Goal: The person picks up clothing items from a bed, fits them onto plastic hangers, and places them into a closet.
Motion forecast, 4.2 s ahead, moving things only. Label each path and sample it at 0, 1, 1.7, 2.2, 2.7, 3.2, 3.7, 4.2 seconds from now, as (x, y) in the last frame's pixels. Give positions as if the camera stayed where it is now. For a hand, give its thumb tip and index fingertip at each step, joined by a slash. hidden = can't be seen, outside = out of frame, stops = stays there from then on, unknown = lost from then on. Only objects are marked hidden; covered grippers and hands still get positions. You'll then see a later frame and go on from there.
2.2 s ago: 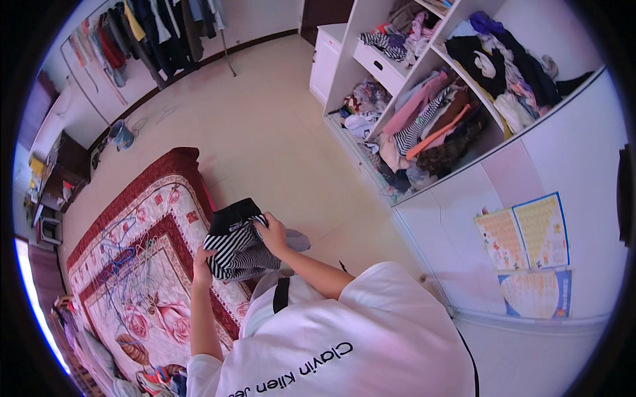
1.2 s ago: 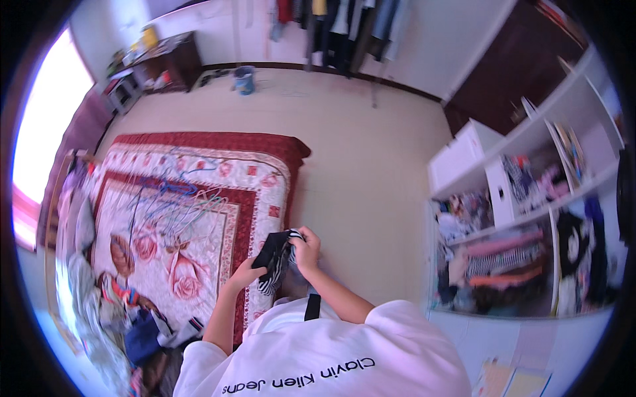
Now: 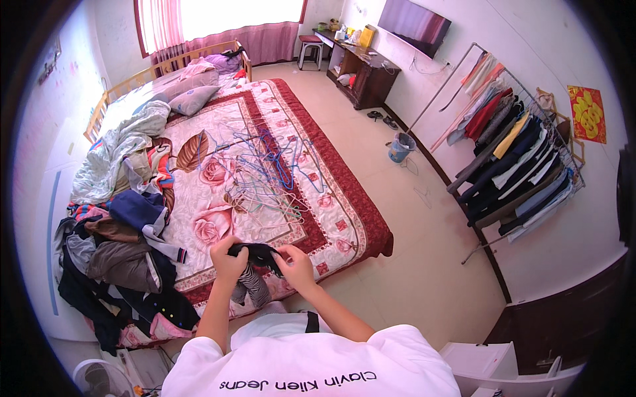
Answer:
black-and-white striped top: (254, 270) (248, 264) (265, 255) (267, 254) (269, 255) (262, 255) (259, 258) (245, 260)
thin white hanger: hidden hidden (268, 220) (276, 224) (275, 223) (274, 247) (257, 251) (264, 239)
left hand: (244, 249)/(240, 245) (233, 262)/(230, 261) (258, 250)/(254, 248) (259, 243)/(256, 240) (263, 244)/(259, 245) (258, 255)/(254, 254) (235, 260)/(232, 255) (216, 250)/(214, 249)
right hand: (276, 254)/(279, 251) (259, 248)/(260, 245) (287, 220)/(287, 219) (291, 209)/(293, 203) (292, 214)/(296, 215) (293, 247)/(290, 243) (280, 254)/(278, 243) (302, 236)/(298, 233)

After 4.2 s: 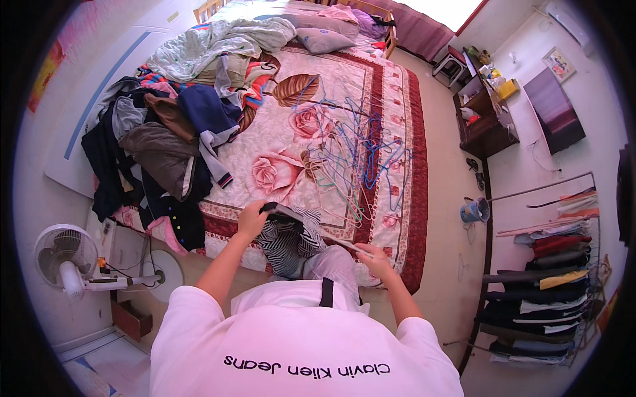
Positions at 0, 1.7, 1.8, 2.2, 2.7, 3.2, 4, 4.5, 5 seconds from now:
black-and-white striped top: (289, 238) (289, 249) (290, 249) (287, 250) (289, 252) (287, 250) (280, 242) stops
thin white hanger: (322, 232) (316, 238) (317, 237) (313, 228) (319, 228) (313, 233) (309, 241) (311, 242) (319, 243)
left hand: (268, 210)/(265, 206) (279, 225)/(278, 221) (281, 225)/(280, 222) (273, 219)/(275, 216) (285, 223)/(288, 222) (284, 224)/(289, 225) (280, 229)/(271, 214) (282, 231)/(283, 216) (288, 229)/(283, 218)
right hand: (359, 254)/(356, 247) (354, 249)/(364, 250) (354, 248)/(363, 249) (359, 240)/(367, 235) (357, 240)/(364, 238) (336, 244)/(344, 242) (333, 266)/(331, 255) (330, 267)/(329, 258) (338, 263)/(335, 251)

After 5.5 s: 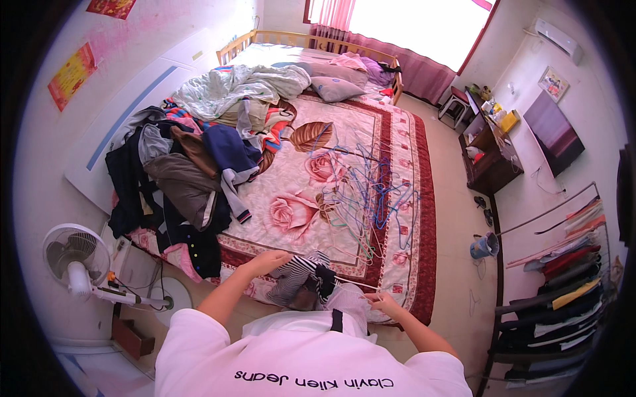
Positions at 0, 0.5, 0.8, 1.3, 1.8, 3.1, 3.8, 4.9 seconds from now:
black-and-white striped top: (299, 277) (280, 270) (279, 256) (293, 274) (300, 274) (305, 271) (305, 270) (327, 266)
thin white hanger: (335, 278) (326, 284) (323, 276) (329, 285) (333, 283) (335, 280) (328, 294) (351, 249)
left hand: (289, 256)/(290, 258) (268, 254)/(266, 241) (265, 254)/(261, 235) (289, 274)/(292, 264) (296, 269)/(300, 263) (305, 261)/(306, 257) (283, 277)/(283, 263) (350, 260)/(351, 254)
right hand: (372, 307)/(361, 297) (361, 305)/(355, 298) (355, 304)/(345, 295) (355, 311)/(346, 301) (354, 303)/(346, 303) (349, 302)/(343, 303) (358, 317)/(349, 309) (348, 261)/(342, 266)

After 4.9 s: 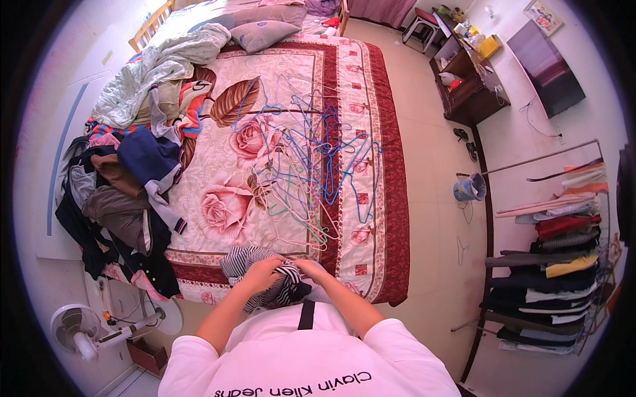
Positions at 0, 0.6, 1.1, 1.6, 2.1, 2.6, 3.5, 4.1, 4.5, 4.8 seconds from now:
black-and-white striped top: (263, 278) (273, 267) (271, 269) (269, 268) (265, 268) (257, 280) (247, 292) (229, 297) (219, 295) (216, 293)
thin white hanger: (294, 243) (296, 231) (293, 231) (279, 227) (231, 210) hidden hidden hidden hidden hidden
pink plastic hanger: (290, 220) (290, 220) (290, 220) (290, 220) (288, 225) (322, 241) (286, 319) (316, 298) (255, 328) (266, 324)
left hand: (283, 276)/(284, 267) (306, 258)/(305, 255) (301, 264)/(300, 263) (301, 262)/(299, 262) (295, 271)/(296, 270) (261, 299)/(264, 297) (228, 298)/(230, 277) (202, 278)/(201, 270) (192, 271)/(195, 267) (185, 268)/(189, 266)
right hand: (291, 261)/(288, 264) (321, 246)/(322, 244) (313, 248)/(317, 250) (304, 245)/(315, 239) (293, 246)/(301, 247) (341, 263)/(342, 266) (309, 323)/(323, 306) (331, 319)/(336, 298) (326, 348)/(304, 328) (333, 345)/(314, 323)

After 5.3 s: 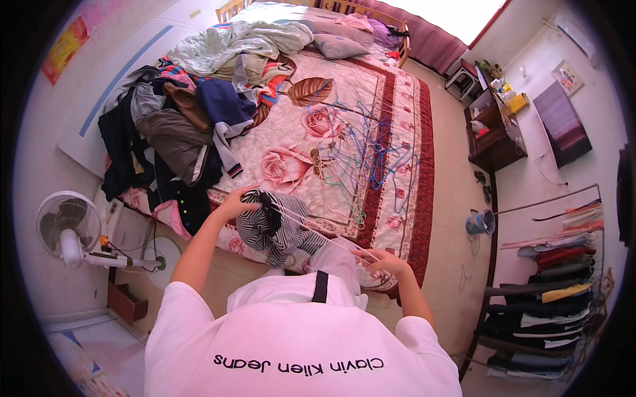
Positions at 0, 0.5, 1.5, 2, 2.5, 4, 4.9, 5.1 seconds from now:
black-and-white striped top: (273, 224) (273, 226) (334, 234) (367, 254) (386, 269) (396, 281) (388, 271) (391, 269)
pink plastic hanger: (319, 232) (320, 238) (388, 238) (419, 245) (431, 257) (439, 267) (424, 268) (426, 269)
left hand: (259, 203)/(260, 195) (260, 213)/(259, 204) (332, 218)/(338, 211) (371, 232)/(373, 225) (389, 249)/(387, 242) (392, 265)/(394, 256) (379, 263)/(382, 254) (382, 267)/(386, 258)
right hand: (371, 272)/(354, 253) (368, 275)/(352, 261) (407, 251)/(415, 251) (449, 252)/(448, 250) (461, 260)/(465, 266) (473, 268)/(477, 272) (453, 272)/(456, 275) (448, 272)/(453, 274)

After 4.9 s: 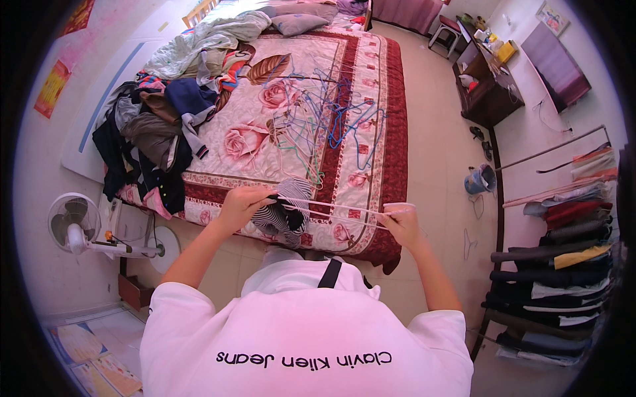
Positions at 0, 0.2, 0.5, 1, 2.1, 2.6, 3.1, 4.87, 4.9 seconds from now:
black-and-white striped top: (284, 212) (286, 209) (278, 210) (287, 213) (260, 206) (236, 185) (262, 205) (214, 170) (211, 171)
pink plastic hanger: (340, 212) (342, 212) (337, 207) (344, 212) (326, 209) (324, 193) (316, 209) (268, 162) (264, 161)
left hand: (270, 203)/(274, 193) (273, 207)/(278, 198) (266, 196)/(269, 189) (296, 213)/(299, 208) (238, 206)/(233, 194) (222, 163)/(211, 125) (267, 195)/(266, 181) (198, 172)/(185, 164) (194, 172)/(182, 165)
right hand: (378, 216)/(389, 222) (369, 215)/(383, 220) (382, 207)/(393, 217) (330, 219)/(345, 219) (359, 203)/(369, 214) (354, 200)/(363, 213) (330, 199)/(343, 215) (269, 177)/(269, 186) (264, 175)/(265, 184)

